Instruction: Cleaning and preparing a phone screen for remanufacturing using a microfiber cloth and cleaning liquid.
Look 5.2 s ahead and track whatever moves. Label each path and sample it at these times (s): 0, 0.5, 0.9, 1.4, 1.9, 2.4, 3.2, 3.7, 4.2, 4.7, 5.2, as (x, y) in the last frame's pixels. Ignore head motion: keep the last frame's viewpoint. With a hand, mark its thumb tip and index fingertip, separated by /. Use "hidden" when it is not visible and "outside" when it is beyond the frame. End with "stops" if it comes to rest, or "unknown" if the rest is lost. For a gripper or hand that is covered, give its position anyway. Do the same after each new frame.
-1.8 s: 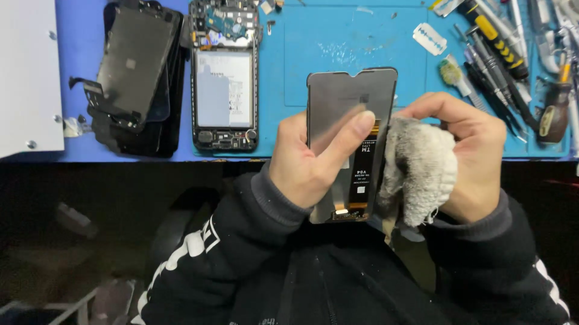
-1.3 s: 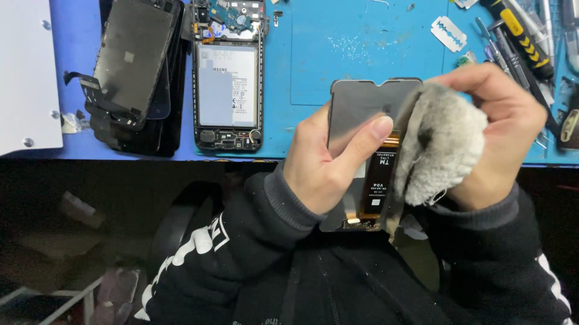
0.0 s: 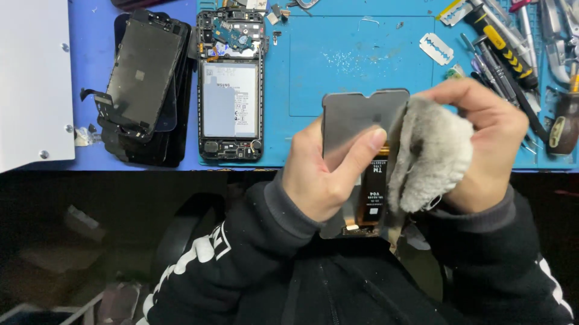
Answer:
phone screen panel with orange flex cable: (364, 164) (357, 162) (358, 167) (361, 186) (355, 198) (352, 198) (342, 208) stops
dirty gray-white cleaning cloth: (431, 155) (421, 158) (426, 157) (449, 153) (452, 161) (422, 156) (407, 170) (392, 160) (391, 160) (395, 162) (410, 164)
left hand: (372, 134)/(374, 115) (372, 133)/(374, 119) (376, 138)/(380, 122) (393, 151)/(395, 134) (384, 166)/(384, 153) (350, 171)/(390, 173) (312, 171)/(377, 177) (319, 169)/(375, 196) stops
right hand: (405, 118)/(417, 104) (400, 124)/(411, 114) (405, 118)/(414, 109) (427, 118)/(424, 101) (426, 136)/(417, 121) (397, 138)/(389, 130) (388, 164)/(388, 137) (377, 151)/(370, 129) (376, 151)/(368, 128) (385, 151)/(375, 131) (405, 152)/(389, 135)

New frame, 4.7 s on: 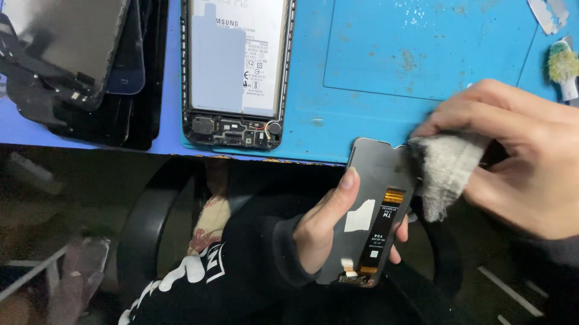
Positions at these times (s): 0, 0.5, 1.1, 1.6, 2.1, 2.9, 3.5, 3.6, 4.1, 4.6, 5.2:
phone screen panel with orange flex cable: (365, 214) (368, 215) (371, 215) (375, 215) (377, 214) (379, 216) (377, 216) (377, 216) (374, 214) (377, 215) (367, 218)
dirty gray-white cleaning cloth: (445, 172) (456, 174) (452, 177) (457, 184) (442, 183) (451, 183) (437, 183) (457, 190) (448, 186) (497, 181) (397, 183)
left hand: (345, 167)/(403, 202) (346, 167)/(403, 201) (351, 171)/(404, 204) (357, 178)/(404, 208) (360, 179)/(402, 217) (356, 178)/(405, 210) (355, 175)/(405, 212) (355, 174)/(405, 209) (353, 174)/(405, 204) (349, 174)/(413, 191) (353, 179)/(396, 221)
right hand: (432, 156)/(426, 130) (450, 157)/(436, 134) (438, 176)/(435, 137) (454, 175)/(434, 151) (444, 176)/(424, 147) (454, 172)/(437, 147) (441, 172)/(424, 143) (477, 180)/(448, 154) (461, 176)/(446, 144) (492, 167)/(494, 140) (415, 162)/(393, 135)

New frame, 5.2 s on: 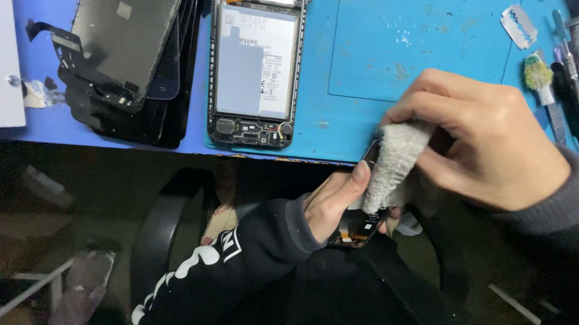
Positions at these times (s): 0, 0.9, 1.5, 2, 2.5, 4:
dirty gray-white cleaning cloth: (398, 164) (416, 175) (449, 170) (414, 171) (396, 165) (429, 183)
left hand: (358, 160)/(398, 204) (361, 160)/(396, 188) (359, 162)/(400, 194) (360, 149)/(406, 178) (367, 151)/(407, 153) (366, 160)/(399, 208)
right hand: (414, 144)/(394, 119) (421, 150)/(413, 131) (455, 147)/(446, 131) (432, 142)/(411, 130) (419, 134)/(398, 114) (455, 152)/(438, 137)

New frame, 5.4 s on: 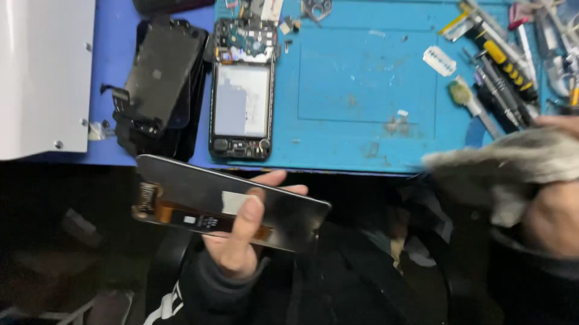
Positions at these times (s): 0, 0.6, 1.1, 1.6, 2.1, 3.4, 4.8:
phone screen panel with orange flex cable: (231, 204) (231, 221) (250, 222) (321, 144) (347, 127) (371, 127) (345, 96)
dirty gray-white cleaning cloth: (502, 167) (374, 116) (542, 248) (453, 122) (501, 165) (473, 156) (409, 182)
left hand: (259, 204)/(274, 176) (247, 220)/(273, 195) (270, 226)/(297, 204) (365, 149)/(355, 110) (392, 136)/(391, 110) (410, 142)/(414, 118) (383, 114)/(367, 101)
right hand: (515, 158)/(515, 142) (384, 141)/(362, 112) (432, 190)/(389, 153) (473, 143)/(465, 128) (513, 180)/(529, 172) (479, 148)/(482, 122) (420, 164)/(417, 150)

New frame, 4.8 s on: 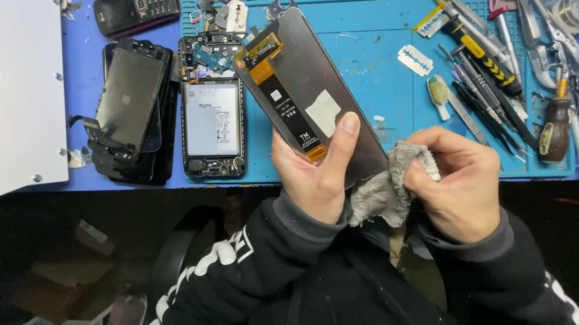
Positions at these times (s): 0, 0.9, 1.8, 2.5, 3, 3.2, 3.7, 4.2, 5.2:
phone screen panel with orange flex cable: (312, 102) (308, 99) (325, 99) (329, 97) (350, 113) (358, 117) (332, 127) (327, 135) (343, 146)
dirty gray-white cleaning cloth: (394, 183) (393, 172) (408, 160) (406, 159) (415, 145) (426, 145) (403, 153) (400, 155) (401, 109)
left hand: (354, 120)/(337, 105) (350, 119)/(331, 100) (365, 124)/(349, 100) (362, 127)/(356, 111) (380, 149)/(350, 92) (350, 134)/(361, 98) (348, 114)/(329, 77) (334, 105)/(316, 67) (367, 116)/(343, 64)
right hand: (405, 163)/(402, 148) (406, 156)/(396, 142) (409, 155)/(399, 146) (406, 139)/(400, 137) (412, 131)/(409, 126) (427, 129)/(418, 120) (396, 158)/(395, 145) (398, 162)/(393, 155) (396, 100)/(391, 94)

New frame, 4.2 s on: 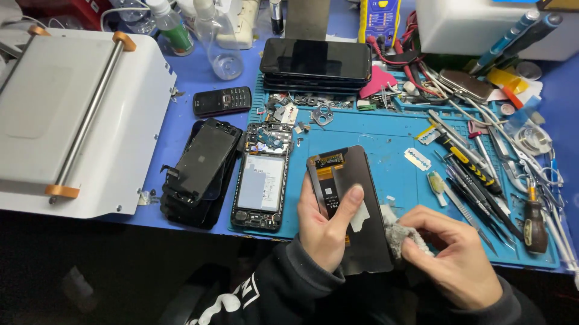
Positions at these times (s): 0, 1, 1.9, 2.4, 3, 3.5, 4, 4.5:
phone screen panel with orange flex cable: (351, 210) (364, 217) (374, 227) (368, 229) (374, 236) (347, 208) (384, 258) (366, 223)
dirty gray-white cleaning cloth: (404, 237) (404, 199) (414, 204) (410, 211) (415, 207) (419, 266) (449, 247) (543, 173)
left hand: (358, 190)/(346, 167) (380, 198)/(365, 166) (386, 203)/(373, 174) (377, 200)/(367, 177) (381, 201)/(367, 174) (361, 193)/(344, 159) (402, 261)/(390, 222) (366, 223)/(352, 189)
right hand: (403, 243)/(399, 237) (398, 194)/(395, 190) (407, 188)/(406, 184) (401, 192)/(400, 190) (400, 198)/(400, 194) (432, 266)/(430, 257) (466, 243)/(463, 232) (524, 226)/(519, 212)

